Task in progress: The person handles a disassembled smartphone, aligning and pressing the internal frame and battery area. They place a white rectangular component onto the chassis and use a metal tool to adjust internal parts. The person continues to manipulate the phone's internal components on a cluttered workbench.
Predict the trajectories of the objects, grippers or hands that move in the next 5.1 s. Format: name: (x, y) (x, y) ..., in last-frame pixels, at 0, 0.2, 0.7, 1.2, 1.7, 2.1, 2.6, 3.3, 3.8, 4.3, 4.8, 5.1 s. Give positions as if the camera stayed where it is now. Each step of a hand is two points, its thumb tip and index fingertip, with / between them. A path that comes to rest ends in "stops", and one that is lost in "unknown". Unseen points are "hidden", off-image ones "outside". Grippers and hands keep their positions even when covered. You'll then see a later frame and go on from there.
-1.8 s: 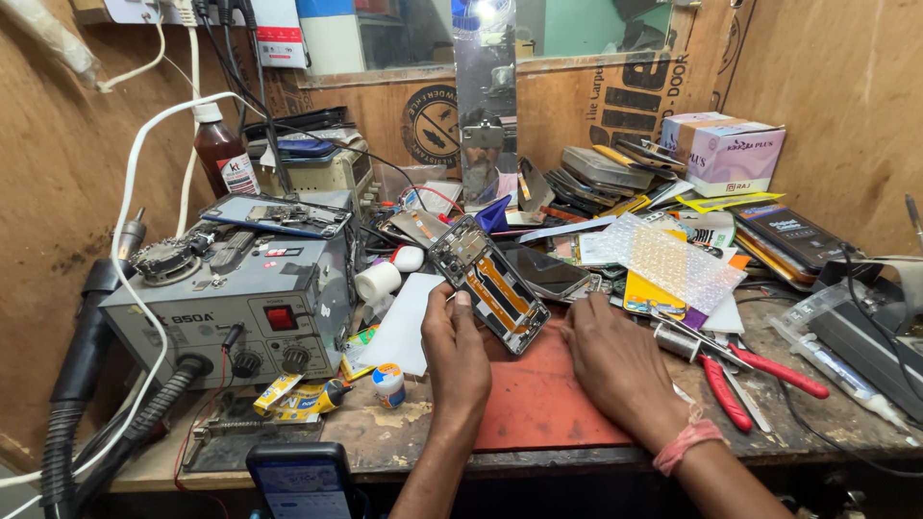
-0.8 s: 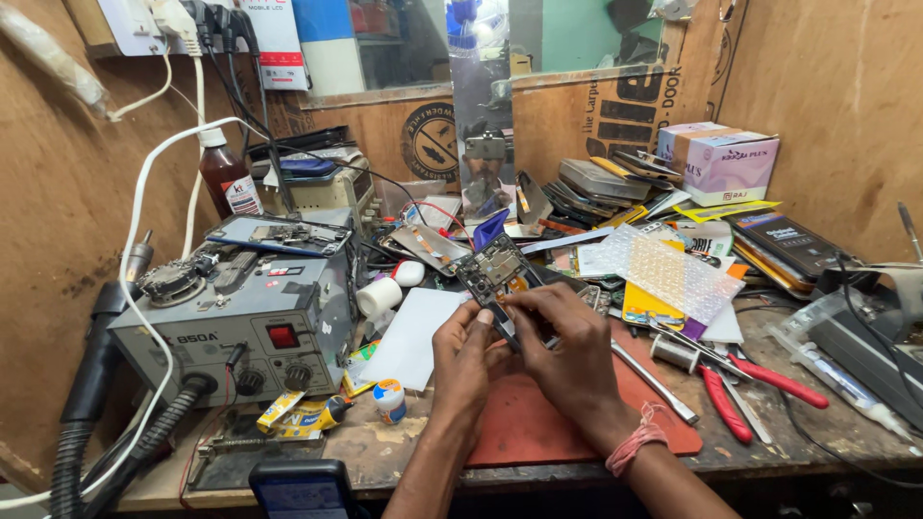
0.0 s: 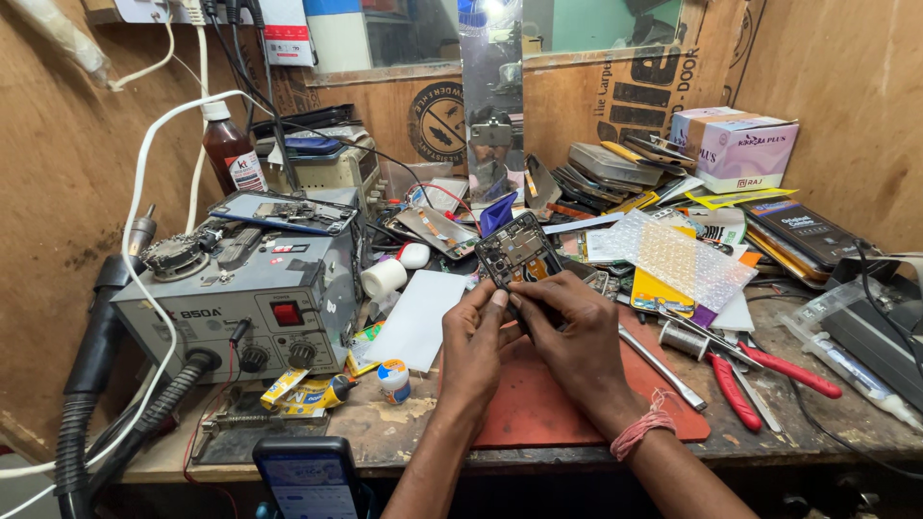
thin metal pry blade: (506, 290) (505, 291) (507, 301) (509, 305) (512, 309) (518, 319) (522, 326) (525, 331) (532, 337) (535, 342) (541, 344) hidden
right hand: (519, 301)/(514, 283) (521, 302)/(514, 283) (523, 313)/(513, 297) (525, 316)/(515, 303) (528, 322)/(518, 309) (533, 329)/(521, 316) (539, 335)/(527, 322) (544, 345)/(533, 331) (549, 353)/(539, 340) (552, 356)/(540, 345) (559, 358)/(548, 349) (557, 360)/(549, 353)

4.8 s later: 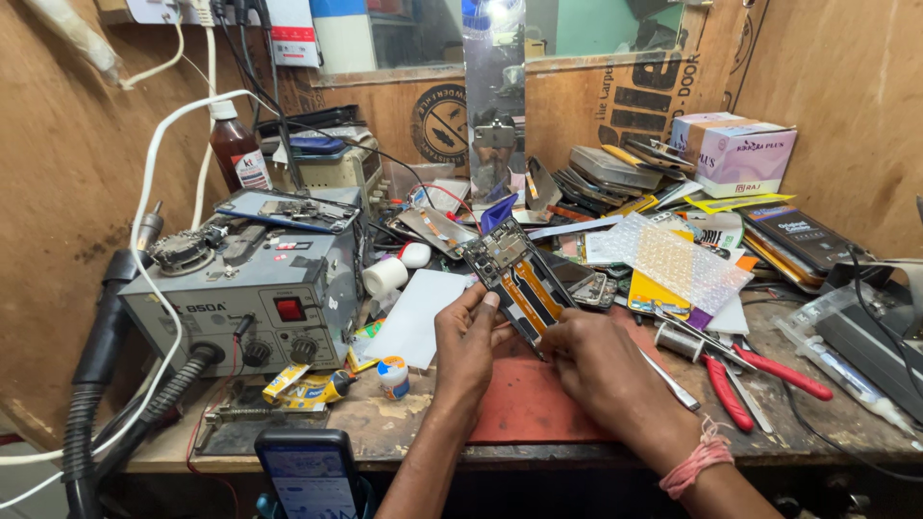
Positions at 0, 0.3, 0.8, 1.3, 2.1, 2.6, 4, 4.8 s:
disassembled smartphone chassis with orange flex cables: (524, 283) (523, 283) (524, 289) (524, 289) (524, 296) (525, 298) (543, 303) (553, 316)
left hand: (492, 293)/(513, 283) (493, 292)/(513, 285) (491, 294)/(511, 286) (509, 295)/(513, 282) (518, 314)/(502, 286) (506, 297)/(492, 303) (480, 308)/(470, 277) (568, 318)/(498, 259)
right hand: (555, 357)/(545, 348) (554, 358)/(545, 352) (567, 296)/(562, 286) (551, 311)/(545, 298) (544, 317)/(536, 305) (544, 318)/(534, 305) (567, 309)/(560, 301) (572, 309)/(549, 313)

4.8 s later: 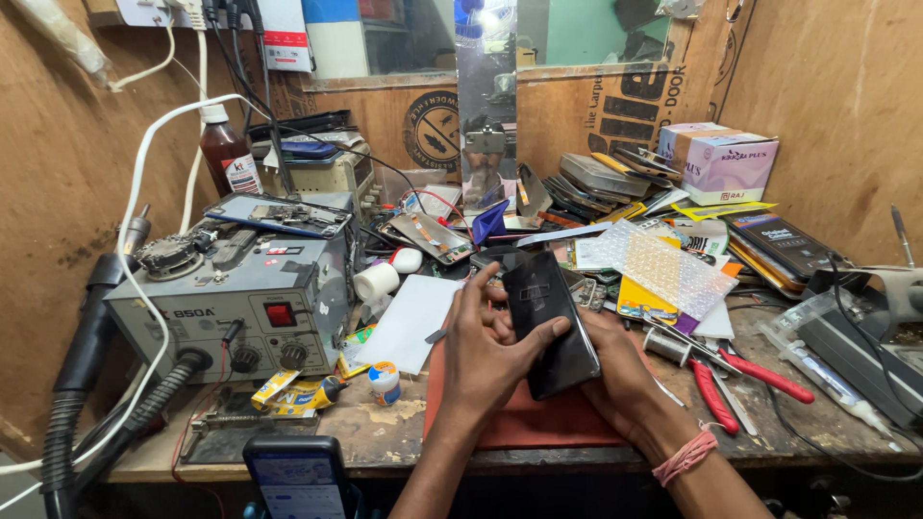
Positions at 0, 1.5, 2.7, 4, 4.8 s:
disassembled smartphone chassis with orange flex cables: (548, 323) (513, 306) (529, 310) stops
left hand: (563, 325)/(494, 266) (508, 304)/(510, 305) (541, 315)/(530, 307) stops
right hand: (566, 316)/(544, 320) (565, 309)/(564, 297) (550, 298)/(556, 287) (545, 312)/(550, 302) (552, 327)/(555, 321)

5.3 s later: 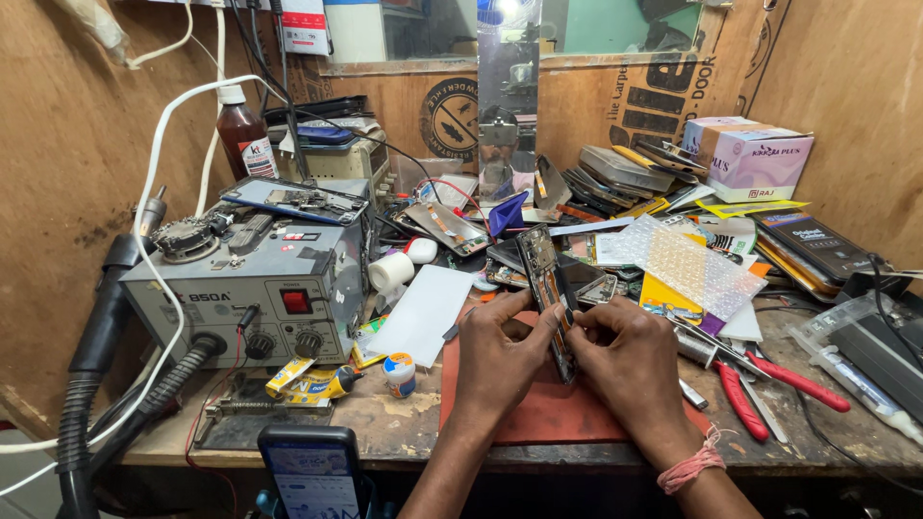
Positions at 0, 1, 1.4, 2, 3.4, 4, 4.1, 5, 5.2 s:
disassembled smartphone chassis with orange flex cables: (548, 303) (545, 301) (546, 300) (541, 300) (560, 310) (513, 300) (492, 297) (563, 331) (575, 328)
thin metal pry blade: (570, 311) (572, 323) (573, 326) (593, 302) (598, 318) (603, 313) (595, 316) hidden hidden
left hand: (559, 307)/(555, 302) (558, 305)/(554, 303) (559, 304)/(552, 304) (545, 296)/(543, 301) (561, 313)/(556, 314) (508, 295)/(510, 294) (485, 288)/(492, 289) (550, 313)/(563, 330) (525, 304)/(526, 299)
right hand: (571, 327)/(578, 324) (570, 333)/(584, 330) (571, 335)/(587, 333) (612, 311)/(610, 302) (606, 290)/(602, 290) (623, 294)/(624, 295) (620, 291)/(617, 293) (608, 296)/(584, 311) (597, 314)/(591, 298)

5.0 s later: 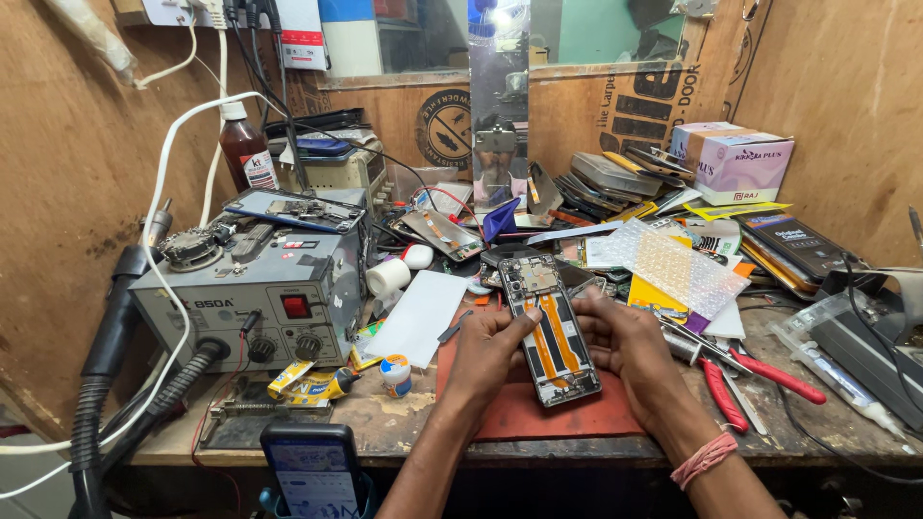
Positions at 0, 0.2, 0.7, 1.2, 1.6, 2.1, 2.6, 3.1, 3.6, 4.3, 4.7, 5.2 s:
disassembled smartphone chassis with orange flex cables: (549, 329) (562, 327) (562, 313) (551, 312) (548, 315) (546, 314) (545, 313) (545, 313) (553, 312) (548, 308) (553, 307) (543, 343)
left hand: (536, 311)/(549, 328) (513, 303)/(515, 299) (498, 310)/(487, 283) (531, 308)/(531, 294) (521, 293)/(527, 287) (543, 303)/(539, 250) (542, 304)/(532, 244) (549, 306)/(551, 248) (546, 310)/(536, 249) (525, 293)/(534, 289) (539, 311)/(538, 297) (485, 288)/(496, 285)
right hand: (593, 294)/(570, 310) (583, 312)/(577, 297) (587, 312)/(589, 293) (574, 317)/(570, 302) (571, 321)/(567, 306) (561, 323)/(552, 309) (559, 321)/(545, 301) (560, 322)/(544, 304) (566, 319)/(558, 304) (555, 329)/(550, 300) (567, 316)/(553, 308) (559, 321)/(547, 314)

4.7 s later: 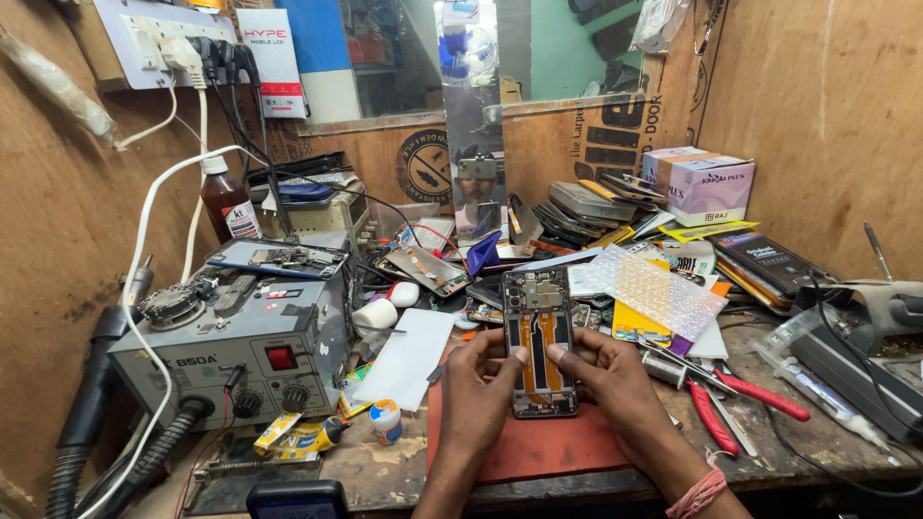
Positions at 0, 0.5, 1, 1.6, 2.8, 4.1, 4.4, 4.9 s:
disassembled smartphone chassis with orange flex cables: (541, 342) (534, 379) (511, 359) (486, 342) (520, 370) (525, 380) stops
left hand: (527, 348)/(525, 333) (473, 328)/(483, 323) (450, 340)/(447, 324) (422, 340)/(408, 325) (460, 348)/(454, 327) (474, 347)/(460, 333) (469, 360)/(458, 324) (539, 404)/(504, 332)
right hand: (555, 350)/(541, 342) (548, 355)/(537, 348) (614, 330)/(593, 317) (584, 348)/(585, 342) (608, 345)/(608, 344) (537, 338)/(556, 293) (540, 322)/(543, 293) (554, 333)/(549, 309)

